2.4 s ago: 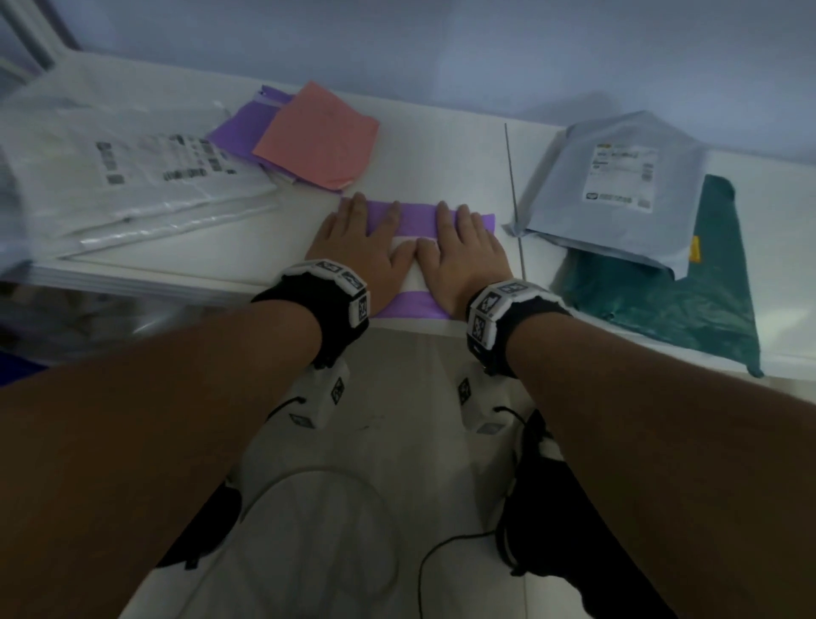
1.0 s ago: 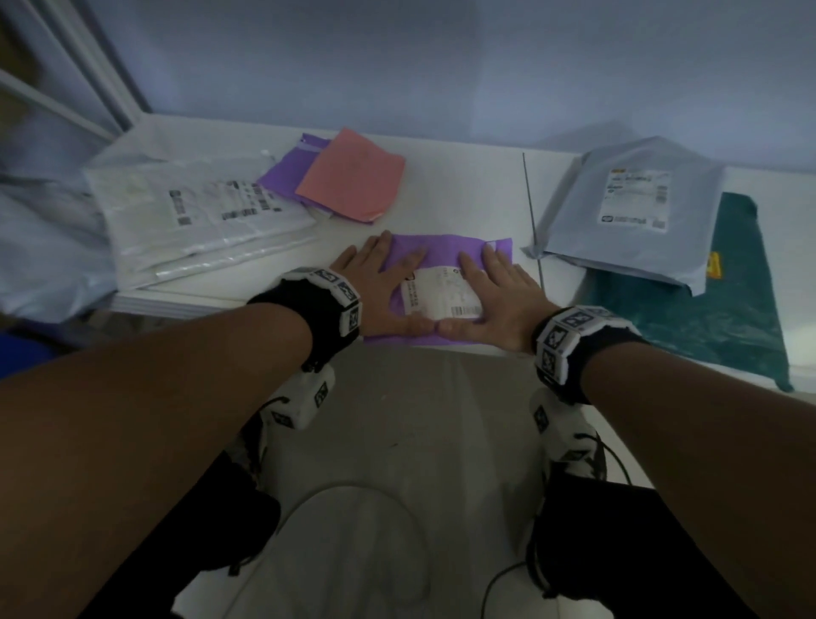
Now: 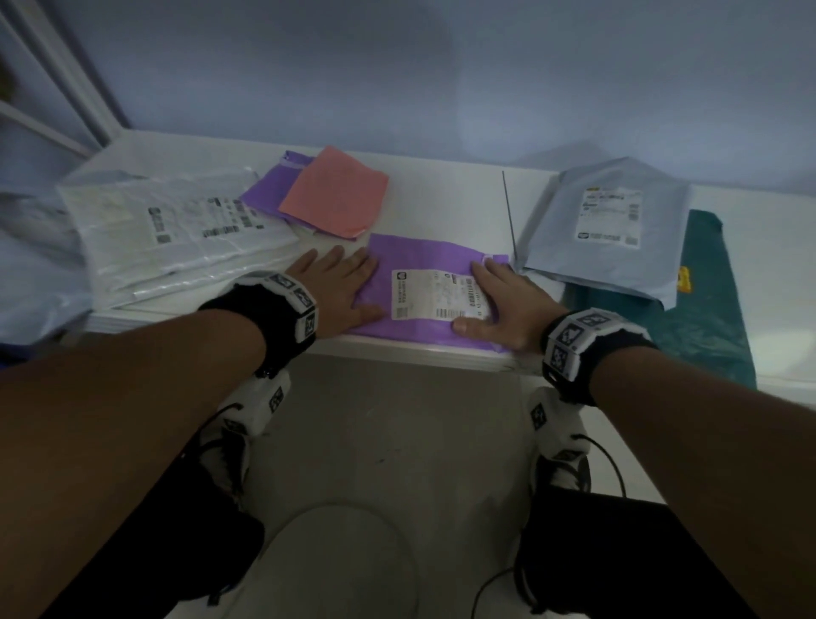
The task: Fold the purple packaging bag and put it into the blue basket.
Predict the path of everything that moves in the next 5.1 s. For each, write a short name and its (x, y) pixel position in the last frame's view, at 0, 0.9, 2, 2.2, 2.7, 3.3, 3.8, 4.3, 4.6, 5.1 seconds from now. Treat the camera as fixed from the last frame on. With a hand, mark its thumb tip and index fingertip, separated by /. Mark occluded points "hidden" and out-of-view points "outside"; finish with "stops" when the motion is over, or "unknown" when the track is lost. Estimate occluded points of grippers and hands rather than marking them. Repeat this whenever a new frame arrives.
purple packaging bag with white label: (431, 294) (441, 313) (434, 287) (430, 294) stops
left hand: (384, 308)/(376, 255) (386, 279)/(358, 291) (329, 279)/(364, 291) (349, 253)/(350, 259) (419, 290)/(425, 248) (420, 296)/(417, 271) (420, 305)/(416, 258) stops
right hand: (452, 324)/(476, 260) (500, 299)/(501, 306) (488, 275)/(494, 287) (495, 277)/(491, 285) (424, 277)/(434, 264) (429, 290)/(442, 259) (440, 301)/(455, 262) stops

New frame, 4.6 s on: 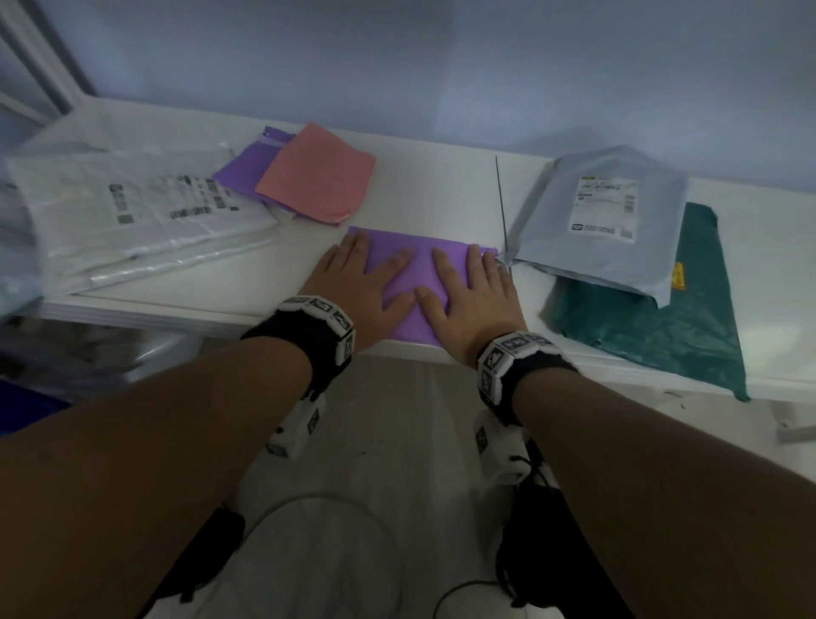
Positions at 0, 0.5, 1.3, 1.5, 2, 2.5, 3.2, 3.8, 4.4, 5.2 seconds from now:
purple packaging bag with white label: (418, 288) (417, 287) (411, 289) (415, 288) (409, 286) (416, 290) (411, 289) (400, 286) (392, 233) (403, 254)
left hand: (408, 295)/(404, 244) (410, 295)/(405, 245) (406, 290)/(383, 233) (403, 306)/(385, 233) (370, 327)/(376, 238) (357, 317)/(359, 238) (362, 253)/(345, 231) (373, 260)/(346, 273) (343, 212)/(351, 215) (285, 241)/(340, 239)
right hand: (421, 290)/(440, 247) (421, 289)/(441, 247) (421, 289)/(441, 247) (421, 288)/(441, 246) (422, 288)/(441, 247) (456, 326)/(462, 253) (445, 313)/(457, 272) (412, 307)/(424, 291) (456, 245)/(479, 218) (505, 251)/(474, 250)

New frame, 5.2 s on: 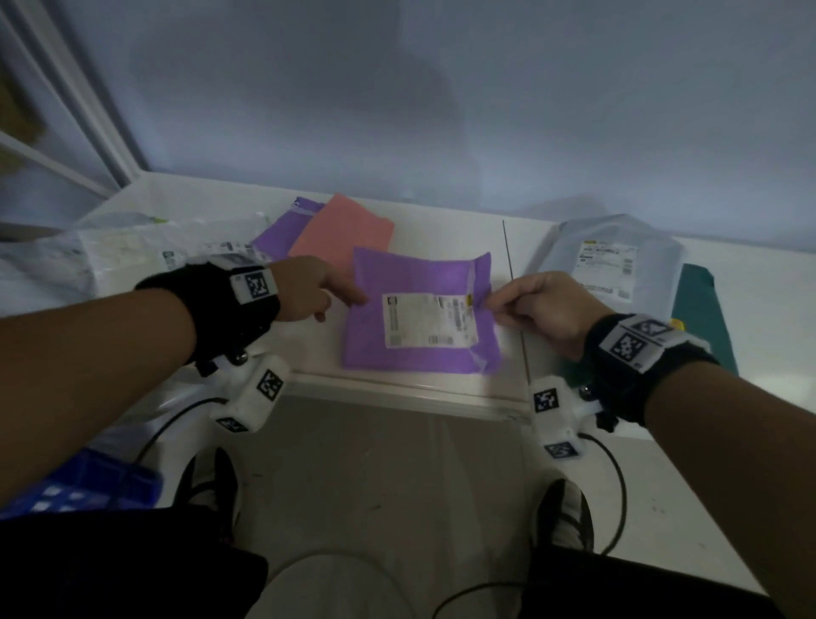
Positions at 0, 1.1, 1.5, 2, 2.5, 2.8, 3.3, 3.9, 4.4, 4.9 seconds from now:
purple packaging bag with white label: (422, 314) (418, 342) (418, 343) (416, 346) (416, 343) (422, 340) (428, 319) (403, 276) (68, 222) outside
left hand: (316, 302)/(365, 300) (390, 369)/(400, 291) (393, 381)/(400, 292) (386, 378)/(382, 291) (360, 320)/(331, 320) (375, 316)/(343, 328) (381, 310)/(372, 318) (335, 266)/(342, 275) outside outside
right hand: (516, 311)/(487, 310) (421, 352)/(442, 297) (434, 384)/(445, 302) (453, 400)/(456, 314) (486, 314)/(496, 329) (461, 335)/(467, 342) (478, 314)/(480, 319) (463, 263)/(460, 274) (145, 181)/(171, 192) outside

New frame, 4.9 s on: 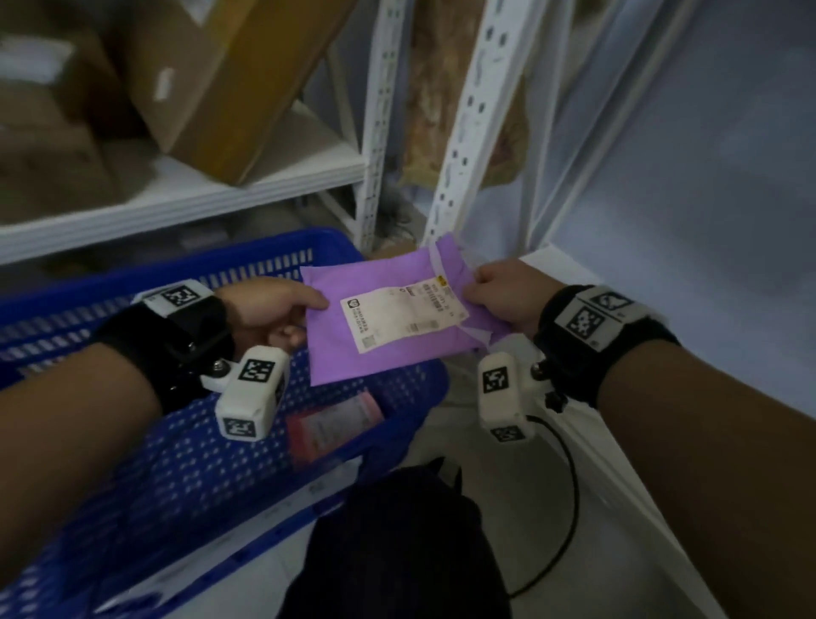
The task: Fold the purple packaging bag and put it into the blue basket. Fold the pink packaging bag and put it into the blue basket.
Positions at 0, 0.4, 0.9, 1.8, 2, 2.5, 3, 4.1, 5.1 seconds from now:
purple packaging bag with white label: (395, 313) (319, 348) (329, 431) hidden hidden hidden hidden hidden hidden
pink packaging bag: (712, 405) (712, 405) (712, 405) (712, 405) (712, 405) (712, 405) (734, 415) outside (760, 587)
left hand: (323, 304)/(320, 322) (254, 360)/(248, 363) (289, 402)/(282, 418) (681, 337)/(658, 338) (712, 392)/(701, 379) (719, 416)/(713, 413) (733, 426)/(732, 409) outside (776, 574)/(777, 527)
right hand: (462, 290)/(464, 300) (383, 327)/(370, 320) (397, 341)/(392, 335) outside/(812, 460) (806, 490)/(788, 482) (751, 475)/(737, 451) (807, 481)/(796, 470) outside outside

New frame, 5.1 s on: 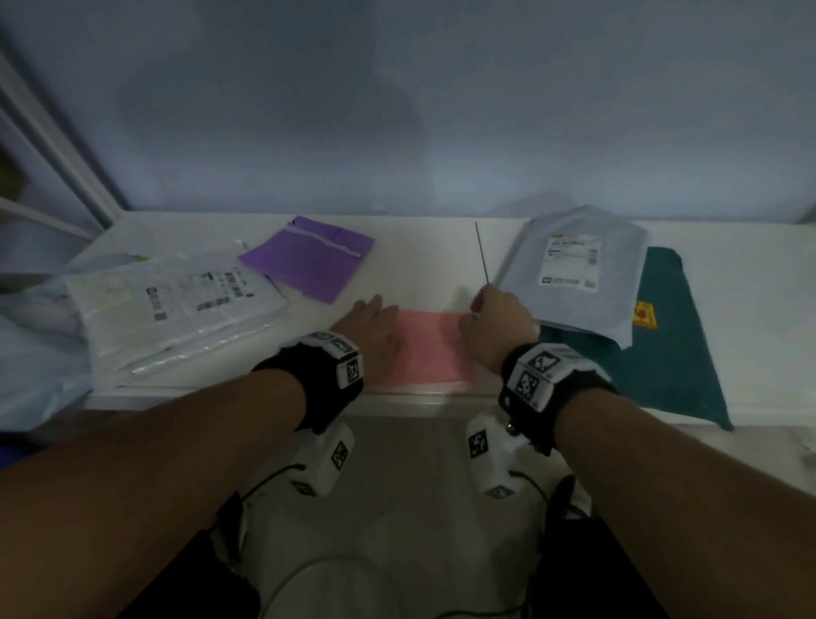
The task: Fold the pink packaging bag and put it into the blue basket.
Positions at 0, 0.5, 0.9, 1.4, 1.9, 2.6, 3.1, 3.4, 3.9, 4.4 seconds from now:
pink packaging bag: (425, 347) (413, 346) (412, 346) (409, 341) (409, 341) (406, 343) (402, 344) (399, 345) (398, 352) (410, 359)
left hand: (395, 341)/(389, 306) (400, 351)/(394, 312) (394, 358)/(379, 312) (394, 360)/(380, 314) (396, 359)/(380, 313) (394, 358)/(381, 312) (394, 360)/(386, 315) (386, 364)/(382, 319) (380, 380)/(376, 329) (364, 407)/(382, 340)
right hand: (468, 317)/(474, 309) (413, 346)/(422, 312) (417, 355)/(430, 316) (418, 357)/(438, 317) (417, 355)/(436, 314) (416, 355)/(432, 315) (415, 356)/(430, 314) (419, 363)/(432, 317) (422, 377)/(432, 324) (435, 387)/(445, 340)

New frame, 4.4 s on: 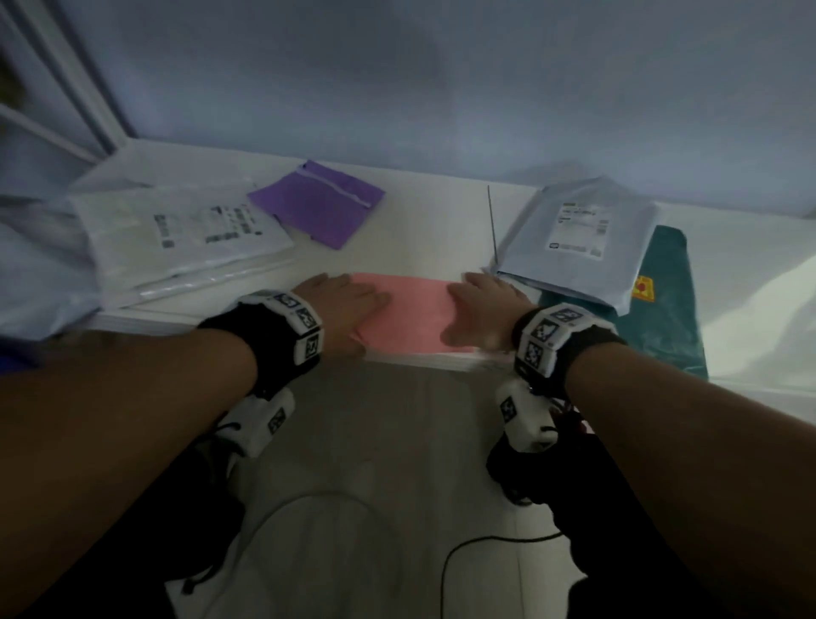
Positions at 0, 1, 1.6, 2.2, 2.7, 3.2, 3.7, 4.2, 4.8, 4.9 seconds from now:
left hand: (365, 350)/(387, 289) (343, 255)/(338, 240) (369, 285)/(361, 257) (399, 300)/(407, 270) (395, 303)/(396, 266) (394, 307)/(392, 268) (390, 314)/(372, 263) (382, 321)/(375, 271) (374, 329)/(376, 271) (376, 330)/(378, 271)
right hand: (436, 337)/(448, 295) (457, 274)/(453, 263) (472, 286)/(467, 260) (410, 304)/(418, 277) (412, 309)/(424, 271) (414, 314)/(429, 274) (412, 317)/(431, 274) (422, 329)/(439, 280) (434, 332)/(442, 280) (434, 332)/(442, 279)

